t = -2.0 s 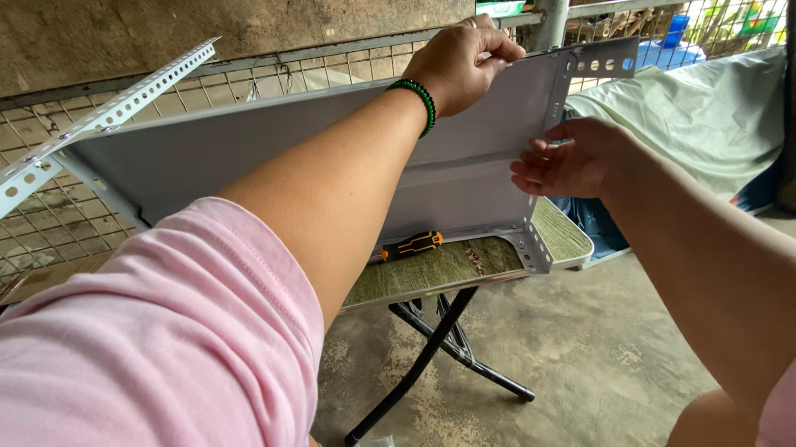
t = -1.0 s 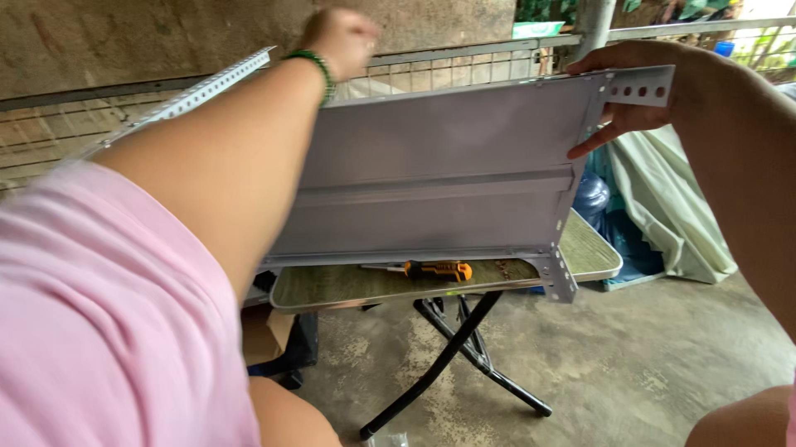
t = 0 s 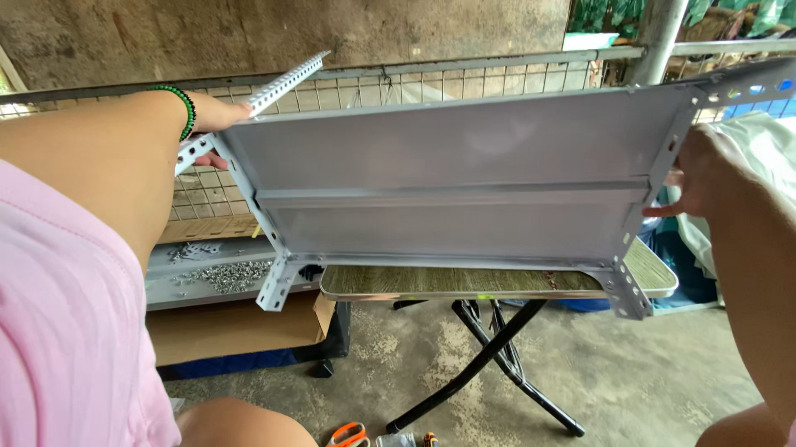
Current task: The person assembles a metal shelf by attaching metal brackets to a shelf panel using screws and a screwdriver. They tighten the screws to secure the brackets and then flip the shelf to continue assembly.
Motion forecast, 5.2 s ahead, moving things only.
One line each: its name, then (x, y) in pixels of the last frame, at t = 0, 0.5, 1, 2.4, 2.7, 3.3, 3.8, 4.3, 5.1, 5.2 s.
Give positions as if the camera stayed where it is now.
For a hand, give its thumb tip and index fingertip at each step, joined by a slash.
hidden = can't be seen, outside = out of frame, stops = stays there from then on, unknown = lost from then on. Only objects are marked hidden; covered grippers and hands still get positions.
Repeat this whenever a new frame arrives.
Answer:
grey metal shelf with perforated uprights: (448, 189) (458, 191) (456, 202) (511, 143) (491, 159) (485, 167) (493, 173) (500, 178) stops
left hand: (252, 112)/(240, 137) (245, 131)/(240, 151) (226, 159)/(223, 186) (245, 138)/(231, 139) (285, 165)/(268, 161) (303, 174)/(289, 186) (307, 188)/(298, 193) (308, 201)/(298, 201) (321, 208)/(315, 212) (326, 205)/(318, 212)
right hand: (686, 120)/(655, 131) (692, 77)/(667, 111) (711, 98)/(673, 153) (790, 100)/(751, 99) (734, 137)/(738, 144) (699, 187)/(702, 157) (704, 192)/(702, 170) (714, 193)/(713, 174) (698, 197)/(702, 193) (697, 193)/(700, 193)

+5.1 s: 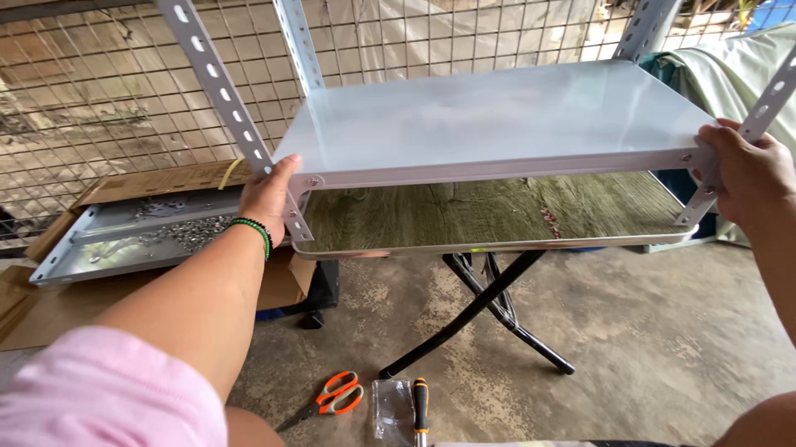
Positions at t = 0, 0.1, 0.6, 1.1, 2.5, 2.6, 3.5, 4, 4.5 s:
grey metal shelf with perforated uprights: (485, 120) (489, 122) (493, 112) (490, 115) (457, 134) (454, 136) (305, 217) stops
orange and black screwdriver: (420, 412) (420, 412) (420, 412) (420, 412) (420, 412) (420, 412) (420, 412) (429, 402) (456, 434)
left hand: (295, 159)/(292, 164) (302, 155)/(296, 165) (293, 150)/(270, 155) (296, 155)/(260, 159) (288, 164)/(263, 150) (288, 164)/(260, 149) (362, 328)/(366, 330) (413, 340)/(408, 336) (430, 340)/(428, 337)
right hand: (711, 132)/(715, 127) (710, 126)/(714, 127) (745, 110)/(724, 112) (748, 137)/(734, 139) (431, 286)/(424, 289) (426, 292)/(417, 295) (448, 389)/(431, 398) (455, 409)/(438, 406) (483, 445)/(465, 435)

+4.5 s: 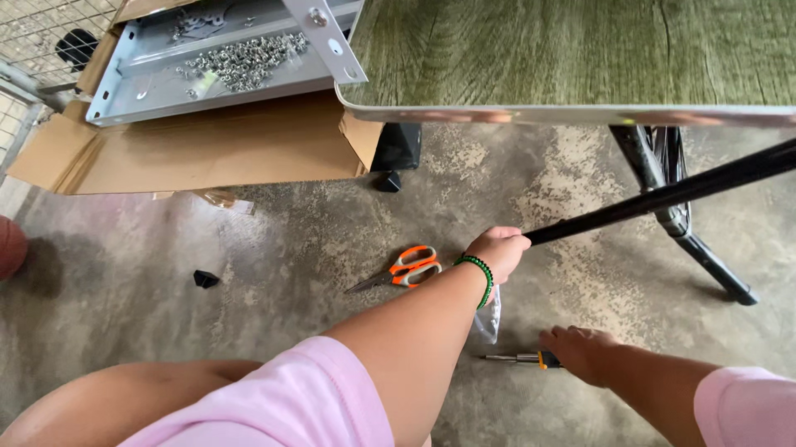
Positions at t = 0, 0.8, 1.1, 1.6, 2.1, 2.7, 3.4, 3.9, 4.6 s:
grey metal shelf with perforated uprights: (330, 37) (330, 37) outside outside outside outside outside outside outside
orange and black screwdriver: (545, 360) outside hidden hidden hidden hidden hidden hidden hidden
left hand: (528, 241)/(524, 234) outside outside outside outside outside outside outside outside
right hand: (570, 360)/(548, 342) outside outside unknown

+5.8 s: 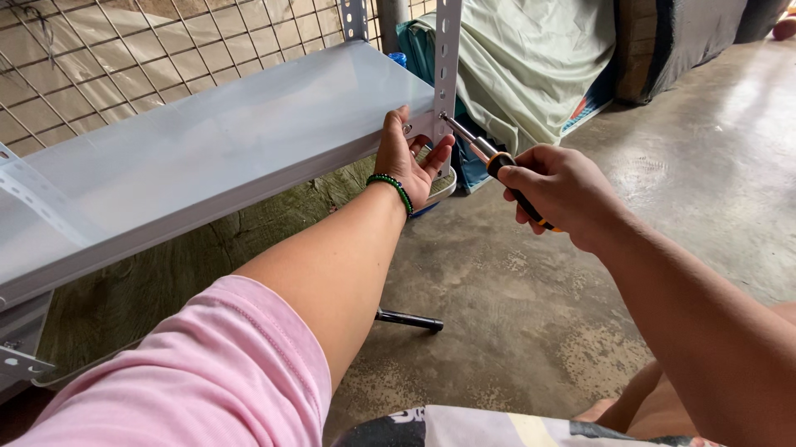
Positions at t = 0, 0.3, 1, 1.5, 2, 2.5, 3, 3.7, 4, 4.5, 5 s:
orange and black screwdriver: (505, 170) (495, 168) (492, 182) (501, 177) (493, 181) (506, 176) (512, 170) (500, 170) (506, 186) stops
right hand: (501, 171)/(506, 181) (492, 180)/(498, 185) (471, 201)/(504, 187) (513, 159)/(502, 185) (501, 168)/(470, 189) (509, 172)/(509, 181) (524, 150)/(507, 172) (511, 152)/(477, 178) (510, 189)/(502, 190) (502, 200)/(506, 204) (503, 204)/(509, 204)

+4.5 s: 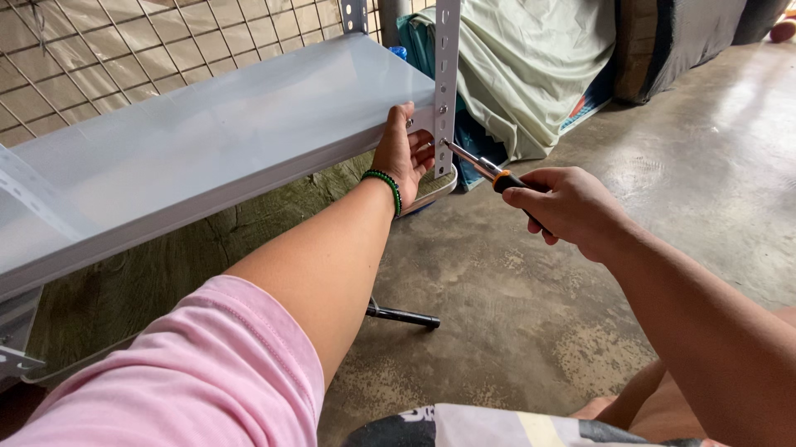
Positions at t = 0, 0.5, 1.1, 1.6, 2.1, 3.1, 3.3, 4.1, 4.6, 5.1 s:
grey metal shelf with perforated uprights: (221, 143) (220, 143) (219, 140) (217, 140) (220, 135) (219, 140) (209, 145) (245, 135) (235, 141) (256, 134)
orange and black screwdriver: (507, 184) (507, 185) (494, 193) (492, 191) (492, 190) (499, 216) (414, 168) (349, 126) (350, 123) (173, 246)
left hand: (407, 105)/(421, 118) (408, 106)/(421, 120) (407, 102)/(418, 114) (405, 105)/(417, 117) (405, 103)/(419, 118) (375, 110)/(374, 119) (365, 114)/(372, 123) outside outside outside/(40, 225)
right hand: (506, 195)/(509, 198) (507, 198)/(512, 199) (499, 173)/(477, 196) (494, 182)/(483, 209) (492, 166)/(463, 196) (479, 215)/(481, 221) (403, 192)/(413, 183) (336, 148)/(362, 127) (344, 154)/(358, 127) (158, 275)/(176, 256)

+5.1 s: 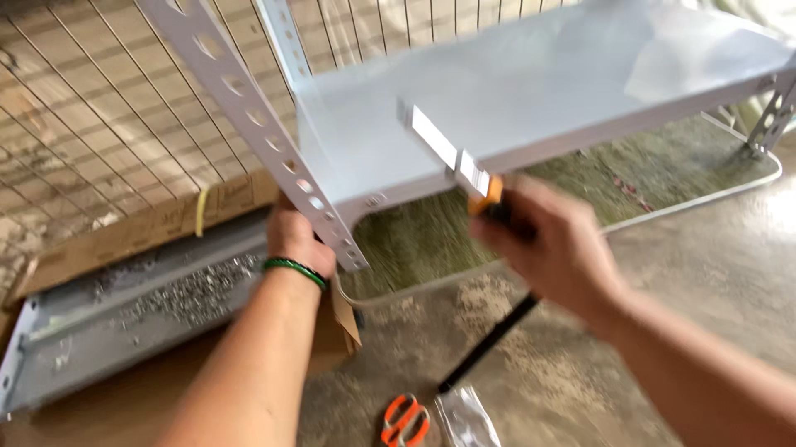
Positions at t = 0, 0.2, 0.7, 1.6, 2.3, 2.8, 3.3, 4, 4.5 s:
grey metal shelf with perforated uprights: (522, 93) (519, 89) (509, 97) (511, 90) (512, 82) (515, 81) (510, 85) (515, 85) (507, 86)
orange and black screwdriver: (491, 201) (443, 269) (380, 307) (353, 304) (368, 295) (368, 291) (361, 315) (367, 303) (341, 299)
left hand: (293, 172)/(309, 167) (293, 164)/(321, 165) (305, 165)/(335, 174) (309, 156)/(340, 166) (308, 156)/(343, 166) (307, 156)/(347, 171) (306, 158)/(348, 167) (303, 161)/(345, 180) (301, 162)/(346, 177)
right hand: (479, 228)/(485, 212) (431, 298)/(444, 265) (367, 330)/(383, 298) (346, 295)/(343, 315) (355, 317)/(386, 298) (354, 308)/(383, 304) (362, 294)/(361, 314) (370, 308)/(364, 324) (358, 285)/(321, 307)

